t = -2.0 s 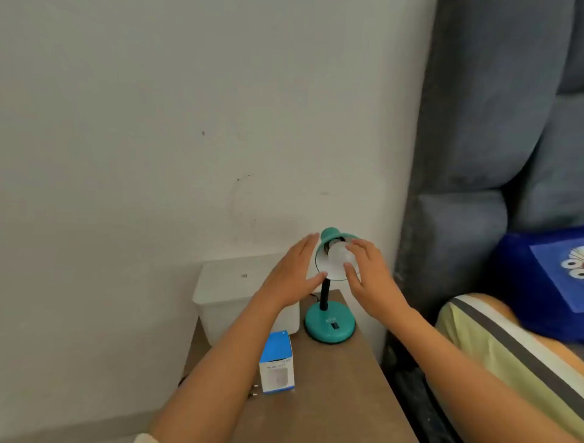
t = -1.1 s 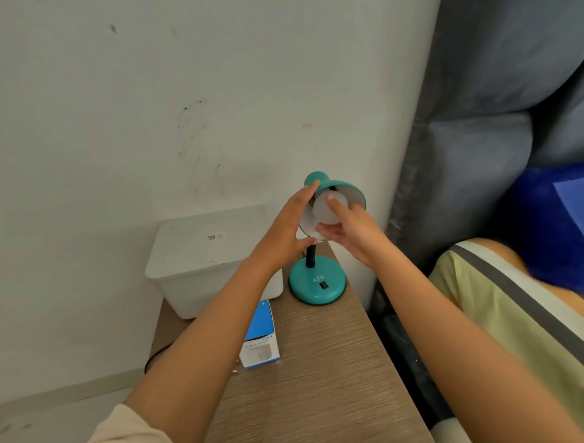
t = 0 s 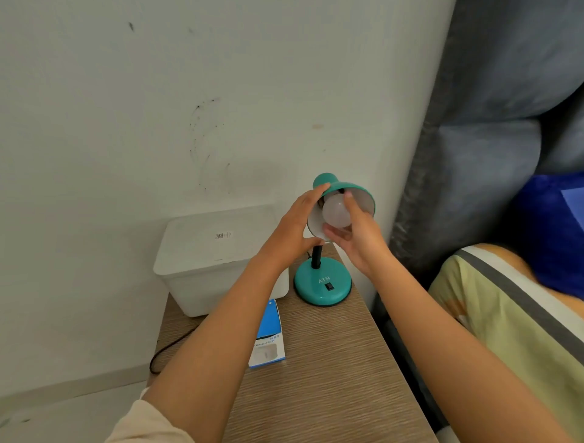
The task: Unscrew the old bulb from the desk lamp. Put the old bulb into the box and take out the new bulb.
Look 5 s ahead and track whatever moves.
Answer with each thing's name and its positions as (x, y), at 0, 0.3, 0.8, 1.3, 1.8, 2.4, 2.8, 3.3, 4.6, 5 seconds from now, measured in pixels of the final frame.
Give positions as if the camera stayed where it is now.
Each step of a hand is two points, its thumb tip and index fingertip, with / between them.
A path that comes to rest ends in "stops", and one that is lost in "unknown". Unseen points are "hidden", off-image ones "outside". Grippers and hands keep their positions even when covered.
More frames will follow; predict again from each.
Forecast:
white light bulb: (338, 210) (339, 209) (335, 207) (335, 208) (336, 210) (344, 269) (304, 317) (299, 318) (292, 328) (292, 328)
blue and white bulb carton: (268, 335) (268, 335) (268, 335) (268, 335) (268, 335) (268, 335) (262, 332) (264, 332) (261, 348) (261, 349)
left hand: (329, 239)/(327, 183) (327, 239)/(326, 183) (324, 239)/(323, 183) (322, 239)/(321, 183) (324, 239)/(322, 182) (304, 253)/(286, 218) (277, 332)/(241, 296) (279, 336)/(248, 296) (274, 358)/(239, 299) (275, 359)/(234, 298)
right hand: (337, 195)/(340, 196) (331, 197)/(345, 188) (328, 194)/(344, 184) (328, 195)/(340, 187) (321, 212)/(340, 190) (326, 272)/(344, 246) (290, 325)/(305, 303) (291, 313)/(306, 291) (271, 285)/(269, 287) (263, 318)/(262, 311)

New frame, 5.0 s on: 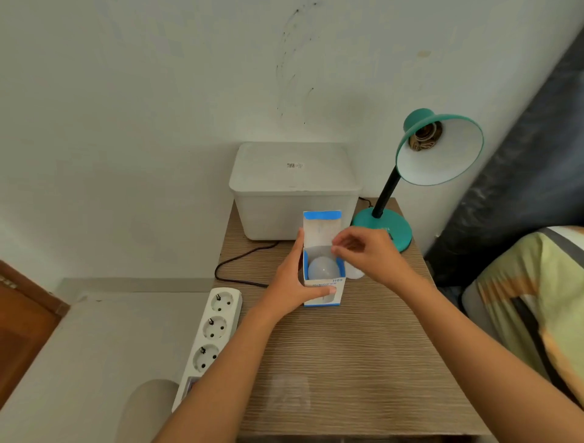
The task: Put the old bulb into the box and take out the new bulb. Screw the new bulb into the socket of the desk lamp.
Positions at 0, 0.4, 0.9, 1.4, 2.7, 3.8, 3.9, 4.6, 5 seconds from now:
white light bulb: (323, 269) (322, 266) (334, 265) (346, 267) (358, 265) (450, 167) (450, 155) (438, 149) (445, 143)
left hand: (337, 288)/(302, 226) (337, 289)/(303, 228) (341, 293)/(305, 232) (339, 291)/(305, 229) (330, 300)/(317, 252) (413, 192)/(403, 123) (423, 187)/(417, 108) (412, 185)/(435, 116) (412, 186)/(434, 117)
right hand: (332, 248)/(330, 242) (317, 269)/(324, 262) (322, 272)/(320, 247) (330, 272)/(336, 247) (338, 269)/(360, 247) (432, 177)/(461, 140) (431, 167)/(461, 130) (435, 139)/(442, 140) (446, 131)/(448, 134)

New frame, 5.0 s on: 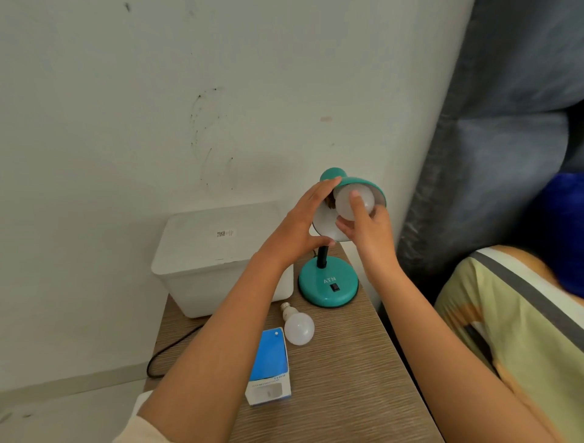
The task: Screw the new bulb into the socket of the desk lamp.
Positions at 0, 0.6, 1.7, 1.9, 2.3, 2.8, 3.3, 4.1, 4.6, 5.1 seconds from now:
right hand: (348, 192)/(356, 191) (347, 194)/(353, 198) (330, 205)/(351, 195) (334, 204)/(354, 194) (338, 197)/(352, 195) (336, 200)/(356, 191) (336, 200)/(352, 196) (333, 204)/(358, 188) (331, 206)/(355, 187) (339, 207)/(354, 187)

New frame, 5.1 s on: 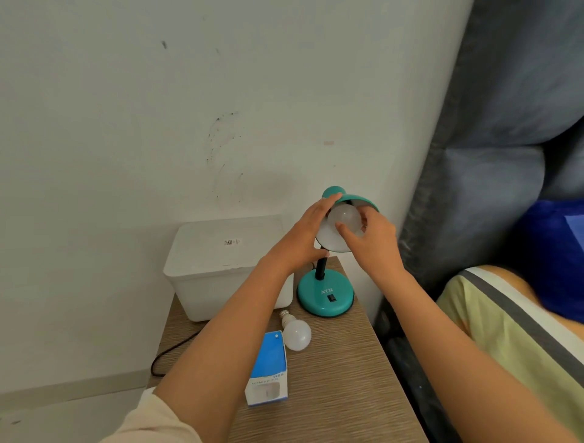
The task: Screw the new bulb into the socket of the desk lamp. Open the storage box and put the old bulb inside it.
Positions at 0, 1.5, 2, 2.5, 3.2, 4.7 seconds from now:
white storage box lid: (231, 244) (231, 233) (229, 221) (207, 212) outside (292, 418)
left hand: (330, 252)/(337, 194) (196, 248)/(176, 231) (189, 231)/(173, 220) (146, 238)/(123, 210) outside outside/(208, 395)
right hand: (338, 221)/(351, 204) (256, 242)/(287, 218) (247, 222)/(284, 202) (233, 234)/(281, 197) outside (329, 442)/(357, 390)

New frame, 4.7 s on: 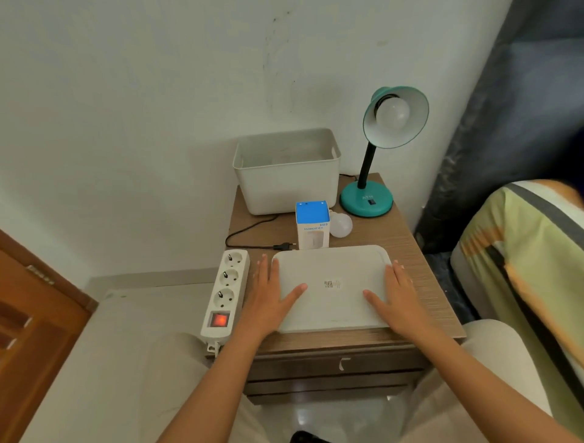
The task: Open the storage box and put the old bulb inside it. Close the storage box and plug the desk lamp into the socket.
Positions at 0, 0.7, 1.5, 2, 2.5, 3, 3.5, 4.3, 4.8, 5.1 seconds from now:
white light bulb: (339, 224) (340, 219) (297, 145) (296, 146) (298, 147) (298, 147) (298, 147) hidden hidden hidden
white storage box lid: (332, 287) (342, 297) (342, 297) (342, 297) (342, 297) (333, 285) (334, 288) (291, 164) (289, 152) (288, 151)
left hand: (304, 281)/(272, 251) (271, 163)/(231, 154) (270, 163)/(234, 150) (270, 164)/(233, 151) (269, 172)/(238, 166) (300, 291)/(270, 272) (300, 298)/(272, 276) (260, 164)/(242, 154) (260, 149)/(245, 148) (258, 147)/(246, 146)
right hand: (364, 288)/(389, 259) (332, 217)/(341, 217) (295, 154)/(295, 137) (300, 148)/(298, 135) (323, 164)/(329, 148) (375, 289)/(395, 271) (372, 302)/(394, 285) (325, 160)/(335, 157) (319, 144)/(329, 145) (318, 143)/(330, 143)

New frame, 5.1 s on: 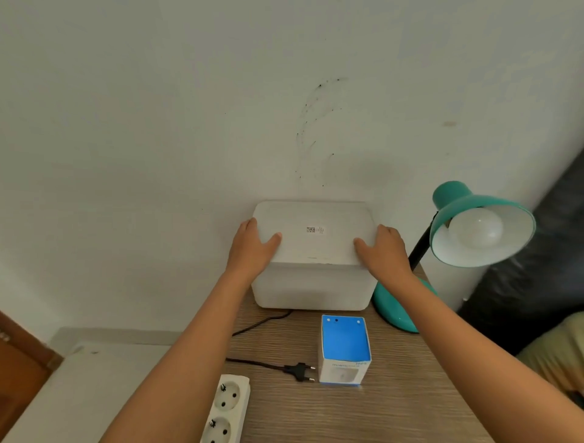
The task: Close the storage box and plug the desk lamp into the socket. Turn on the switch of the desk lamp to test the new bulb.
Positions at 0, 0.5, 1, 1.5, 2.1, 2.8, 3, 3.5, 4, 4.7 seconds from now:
black plug with cord: (298, 371) (298, 371) (298, 371) (298, 371) (286, 369) (226, 393) stops
left hand: (279, 230)/(264, 224) (276, 229)/(261, 222) (274, 227)/(261, 223) (248, 309)/(229, 291) (243, 429)/(209, 384) (244, 429)/(214, 385) (242, 428)/(210, 381) (239, 430)/(214, 388) (402, 308)/(378, 271) (407, 305)/(379, 281)
right hand: (357, 236)/(371, 234) (353, 234)/(367, 233) (357, 237)/(369, 238) (319, 332)/(330, 296) (287, 374)/(285, 362) (225, 398)/(225, 391) (221, 391)/(224, 388) (238, 376)/(231, 373) (423, 324)/(417, 305) (417, 305)/(437, 287)

